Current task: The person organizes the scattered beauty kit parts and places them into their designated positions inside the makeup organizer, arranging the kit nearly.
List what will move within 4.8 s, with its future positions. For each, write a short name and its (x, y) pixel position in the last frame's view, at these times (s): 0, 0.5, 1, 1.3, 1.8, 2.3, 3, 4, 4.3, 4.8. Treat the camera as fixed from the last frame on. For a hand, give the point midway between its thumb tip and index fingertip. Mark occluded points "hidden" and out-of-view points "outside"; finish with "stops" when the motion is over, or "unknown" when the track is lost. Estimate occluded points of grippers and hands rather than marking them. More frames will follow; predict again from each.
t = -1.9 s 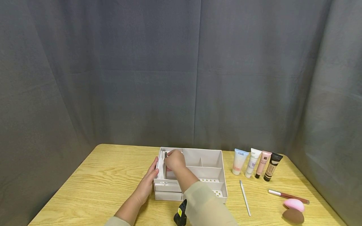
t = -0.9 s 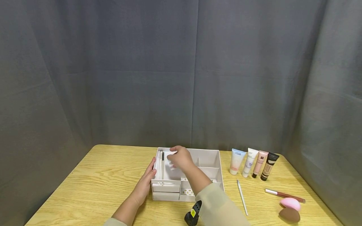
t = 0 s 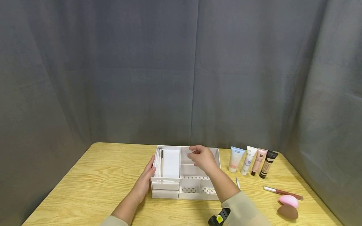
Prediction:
thin white makeup brush with blue tip: (238, 184) (238, 184) (238, 184) (238, 184) (238, 184) (238, 184) (241, 194) (241, 188) (238, 182) (234, 176)
right hand: (189, 150) (208, 152) (224, 159) (231, 163) (236, 172) (236, 178) (235, 182) (236, 176) (233, 170) (229, 165)

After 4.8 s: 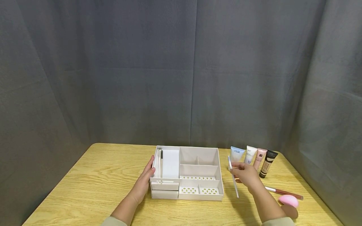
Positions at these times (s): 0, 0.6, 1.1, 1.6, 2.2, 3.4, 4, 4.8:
thin white makeup brush with blue tip: (234, 177) (222, 169) (209, 164) (196, 159) (178, 155) (166, 163) (167, 167) (165, 167)
right hand: (229, 165) (219, 158) (207, 153) (195, 149) (179, 145) (167, 154) stops

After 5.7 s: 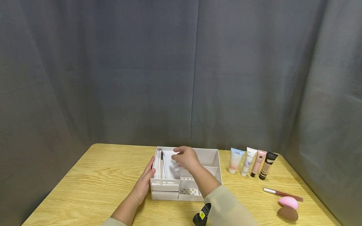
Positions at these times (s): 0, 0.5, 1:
right hand: (174, 152) (187, 150) (202, 148)

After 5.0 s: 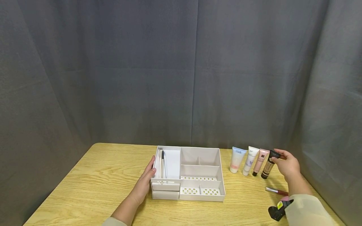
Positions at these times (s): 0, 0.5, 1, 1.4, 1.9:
black and beige foundation tube: (269, 164) (272, 164) (273, 161) (266, 158) (250, 154)
right hand: (269, 152) (273, 151) (272, 147) (265, 142) (250, 138)

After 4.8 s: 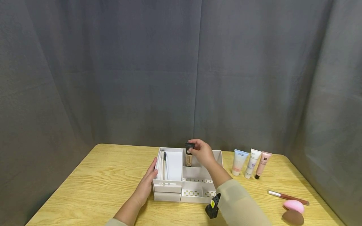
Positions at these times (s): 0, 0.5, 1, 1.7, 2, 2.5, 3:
right hand: (189, 144) (188, 146) (188, 147) (188, 148) (189, 147) (194, 145) (206, 143)

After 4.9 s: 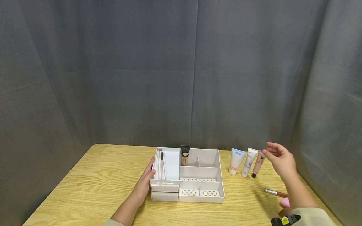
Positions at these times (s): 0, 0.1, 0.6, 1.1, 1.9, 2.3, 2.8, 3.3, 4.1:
pink tube with black cap: (259, 164) (259, 164) (259, 164) (259, 164) (259, 164) (260, 164) (263, 164) (261, 162) (236, 155)
right hand: (261, 145) (262, 145) (265, 150) (262, 150) (258, 151) (259, 151) (263, 151) (260, 148) (238, 140)

